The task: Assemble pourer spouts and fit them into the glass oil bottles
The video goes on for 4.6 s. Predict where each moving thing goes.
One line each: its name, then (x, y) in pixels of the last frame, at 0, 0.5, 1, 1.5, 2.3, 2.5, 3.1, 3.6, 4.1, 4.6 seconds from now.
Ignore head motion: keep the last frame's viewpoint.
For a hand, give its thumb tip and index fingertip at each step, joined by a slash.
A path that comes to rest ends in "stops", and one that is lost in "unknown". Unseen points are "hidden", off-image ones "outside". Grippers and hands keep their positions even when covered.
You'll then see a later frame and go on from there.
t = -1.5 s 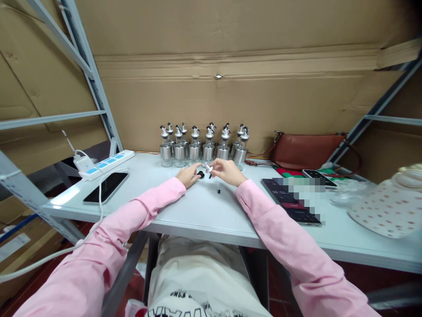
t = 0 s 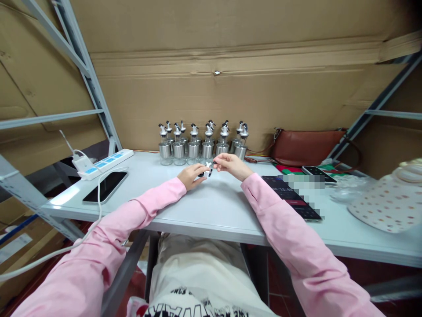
silver pourer spout: (208, 166) (208, 166) (207, 166) (210, 164) (218, 165) (220, 168) (216, 166) stops
black pourer stopper: (200, 174) (200, 174) (200, 174) (200, 172) (202, 175) (202, 171) stops
left hand: (206, 178)/(210, 171) (206, 178)/(210, 171) (206, 181)/(203, 167) (200, 175)/(202, 167) (200, 178)/(202, 174) (200, 176)/(203, 173) (201, 172)/(204, 172) (200, 171)/(205, 168) (197, 171)/(204, 169) (200, 173)/(204, 169)
right hand: (214, 161)/(215, 162) (212, 160)/(211, 162) (211, 158)/(207, 164) (214, 155)/(210, 161) (219, 156)/(217, 161) (214, 159)/(215, 163) (206, 168)/(207, 168) stops

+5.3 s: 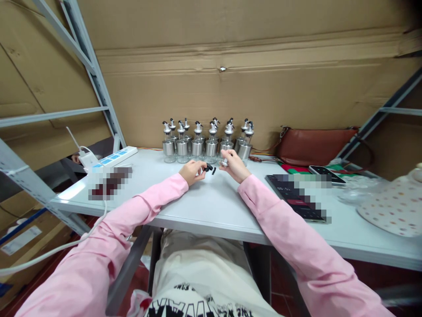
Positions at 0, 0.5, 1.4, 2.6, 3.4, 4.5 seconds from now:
silver pourer spout: (224, 162) (223, 161) (219, 158) (215, 160) (208, 161) (204, 163)
right hand: (220, 150)/(226, 155) (221, 149)/(224, 156) (219, 154)/(223, 152) (212, 159)/(215, 157) (209, 163)/(210, 158) (207, 175)/(209, 165)

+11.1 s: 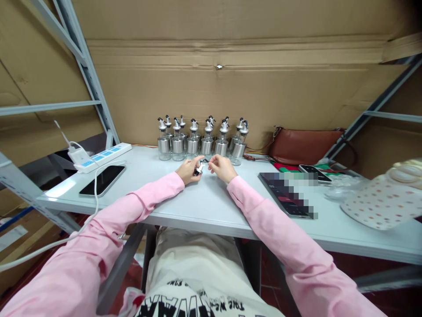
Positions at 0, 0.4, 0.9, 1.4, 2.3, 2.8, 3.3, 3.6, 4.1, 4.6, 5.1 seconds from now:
silver pourer spout: (200, 167) (200, 168) (200, 168) (200, 167) (205, 165) (220, 161) (220, 160) (221, 160) (228, 157) (224, 134) (212, 140)
black pourer stopper: (196, 172) (197, 172) (196, 173) (197, 171) (205, 170) (219, 166) (222, 164) (224, 163) (227, 162) (221, 141) (211, 147)
steel-sleeved glass oil bottle: hidden hidden hidden hidden hidden hidden hidden hidden (203, 125) (202, 165) (208, 172)
left hand: (198, 175)/(204, 158) (199, 175)/(204, 158) (200, 175)/(203, 161) (199, 173)/(203, 159) (198, 171)/(202, 157) (199, 127)/(201, 115) (200, 125)/(200, 127) (202, 116)/(203, 118) (205, 84)/(202, 84) (210, 149)/(202, 141) (219, 156)/(205, 139)
right hand: (210, 164)/(210, 165) (206, 167)/(208, 166) (203, 169)/(207, 166) (204, 164)/(205, 164) (208, 159)/(203, 163) (216, 150)/(219, 160) (217, 148)/(219, 160) (217, 147)/(218, 159) (228, 142)/(229, 157) (232, 115)/(226, 135) (210, 122)/(213, 137)

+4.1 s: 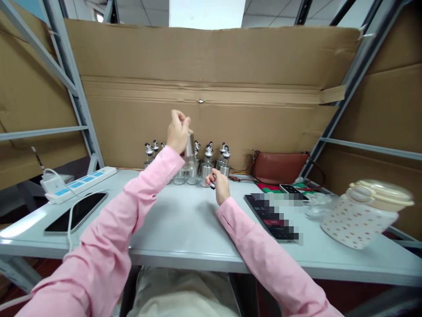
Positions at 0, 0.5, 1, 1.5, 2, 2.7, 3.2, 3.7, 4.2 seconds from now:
silver pourer spout: (213, 181) (207, 161) (197, 167) (200, 172) (199, 172) (202, 179) (199, 180) (180, 158) (184, 155)
black pourer stopper: (212, 186) (204, 167) (195, 174) (199, 178) hidden hidden hidden hidden hidden
steel-sleeved glass oil bottle: (189, 151) (188, 190) (194, 198) (197, 202) (196, 203) (198, 206) (196, 205) (180, 174) (183, 171)
steel-sleeved glass oil bottle: (179, 174) (179, 174) (179, 174) (179, 174) (179, 174) (179, 174) (179, 174) (182, 166) (184, 161)
left hand: (189, 118)/(186, 117) (196, 175)/(188, 166) (203, 182)/(191, 164) (206, 185)/(198, 168) (205, 185)/(199, 171) (208, 191)/(203, 174) (204, 192)/(199, 175) (184, 181)/(177, 165) (183, 189)/(181, 171)
right hand: (213, 167)/(214, 181) (213, 145)/(209, 161) (193, 150)/(197, 164) (195, 159)/(194, 168) (171, 158)/(175, 163) (178, 170)/(179, 175) (175, 162)/(175, 163) (176, 195)/(177, 173) (180, 200)/(181, 186)

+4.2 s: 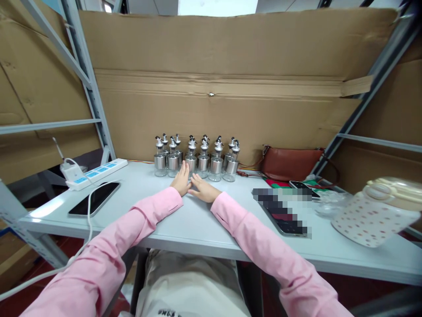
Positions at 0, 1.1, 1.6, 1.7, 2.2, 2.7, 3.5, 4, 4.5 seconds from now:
left hand: (191, 182)/(189, 164) (169, 167)/(150, 156) (169, 169)/(158, 158) (170, 169)/(156, 157) (172, 172)/(152, 157) (175, 170)/(164, 152) (167, 168)/(156, 157) (149, 157)/(148, 157) unknown

